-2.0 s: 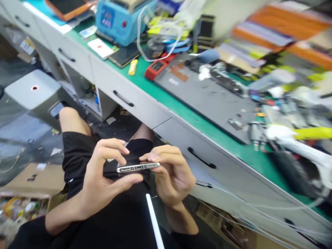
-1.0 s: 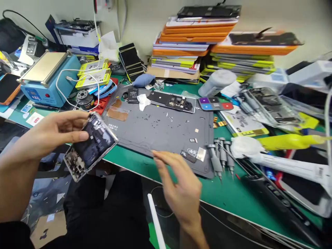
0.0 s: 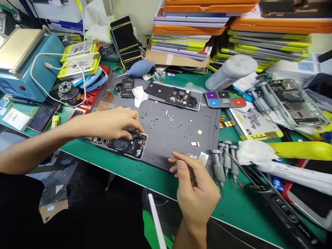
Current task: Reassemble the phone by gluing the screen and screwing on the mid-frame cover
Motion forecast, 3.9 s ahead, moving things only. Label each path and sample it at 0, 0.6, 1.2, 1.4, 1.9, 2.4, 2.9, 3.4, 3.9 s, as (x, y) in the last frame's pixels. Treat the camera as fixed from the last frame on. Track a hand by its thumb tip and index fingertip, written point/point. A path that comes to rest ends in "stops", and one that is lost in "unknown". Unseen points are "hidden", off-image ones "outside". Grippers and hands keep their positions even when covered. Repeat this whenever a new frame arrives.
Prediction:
opened phone with exposed battery: (119, 144) (125, 140) (133, 144) (133, 144) (133, 146) (131, 144) (129, 142) stops
small black speaker module: (139, 151) (138, 147) (137, 143) (137, 143) (137, 145) (137, 146) (137, 146) (136, 144) (135, 144)
left hand: (131, 136)/(142, 135) (126, 132)/(134, 130) (130, 136)/(139, 140) (130, 136)/(137, 141) (129, 138)/(137, 142) unknown
right hand: (178, 161)/(170, 155) (163, 151)/(156, 138) (153, 148)/(146, 138) (153, 150)/(147, 140) (151, 150)/(145, 142) (156, 148)/(147, 140) (157, 150)/(150, 151) (156, 151)/(148, 151) (154, 151)/(146, 149)

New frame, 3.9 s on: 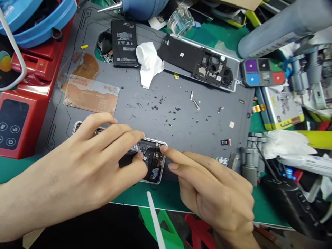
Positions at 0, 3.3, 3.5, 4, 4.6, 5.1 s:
opened phone with exposed battery: (132, 155) (110, 144) (110, 144) (110, 144) (123, 157) (115, 168)
small black speaker module: hidden (241, 179) (237, 185) (226, 181) (209, 173) (206, 175)
left hand: (130, 171)/(135, 160) (68, 158)/(61, 151) (59, 171)/(57, 164) (120, 190)/(146, 152) (107, 164)/(127, 141) (90, 151)/(127, 153)
right hand: (177, 166)/(166, 166) outside (238, 189)/(230, 163) (236, 181)/(230, 175) (210, 175)/(207, 168) (209, 176)/(201, 169)

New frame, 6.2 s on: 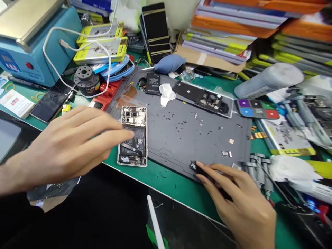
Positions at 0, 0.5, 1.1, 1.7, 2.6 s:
small black speaker module: (196, 167) (167, 170) (135, 162) (139, 162) (140, 164)
left hand: (110, 147)/(131, 141) (127, 170)/(120, 161) (124, 163)/(126, 163) (126, 164)/(133, 166) (125, 162)/(131, 167)
right hand: (201, 175)/(196, 163) (172, 169)/(166, 165) (145, 164)/(138, 159) (147, 166)/(140, 157) (150, 171)/(142, 162)

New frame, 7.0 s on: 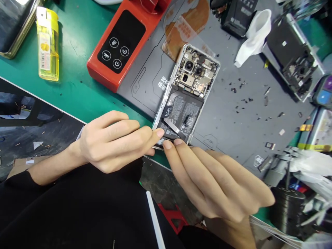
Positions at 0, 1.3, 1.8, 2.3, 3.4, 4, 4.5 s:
opened phone with exposed battery: (187, 98) (187, 98) (188, 96) (189, 95) (180, 100) (216, 106) hidden
small black speaker module: (160, 142) (160, 142) (160, 142) (160, 142) (160, 142) (222, 142) hidden
left hand: (154, 145)/(160, 143) (158, 152)/(159, 128) unknown

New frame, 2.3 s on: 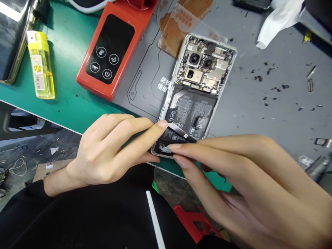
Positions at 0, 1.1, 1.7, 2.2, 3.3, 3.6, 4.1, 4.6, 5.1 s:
opened phone with exposed battery: (195, 97) (186, 104) (224, 106) hidden hidden hidden hidden hidden (233, 26)
small black speaker module: (165, 149) (165, 149) (244, 159) hidden hidden hidden hidden (211, 120) (173, 101)
left hand: (160, 156)/(162, 126) (155, 155)/(155, 143) unknown
right hand: (179, 154)/(167, 148) (173, 162)/(220, 169) unknown

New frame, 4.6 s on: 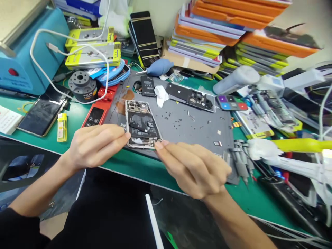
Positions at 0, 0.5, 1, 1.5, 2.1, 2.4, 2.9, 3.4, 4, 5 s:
opened phone with exposed battery: (142, 124) (132, 117) stops
small black speaker module: (182, 165) (182, 165) (182, 165) (182, 165) (182, 165) (182, 165) (182, 165) (182, 165) (182, 165) (146, 149)
small black speaker module: (136, 141) (127, 136) (125, 138) (125, 138) (125, 137) (125, 138) (125, 138) (158, 134) (208, 158) hidden
left hand: (123, 139)/(126, 139) (114, 134)/(119, 136) (113, 137)/(118, 137) (122, 146)/(121, 126) (121, 140)/(121, 131) (121, 138)/(120, 131) (120, 138)/(120, 132) (118, 144)/(120, 129) (157, 188)/(142, 160) (108, 136)/(114, 133)
right hand: (162, 145)/(154, 151) (143, 146)/(139, 143) (147, 148)/(139, 146) (130, 139)/(129, 139) (130, 137)/(130, 139) (130, 137)/(130, 139) (129, 140)/(130, 137) (164, 140)/(162, 132) (194, 169)/(196, 156) (154, 150)/(147, 142)

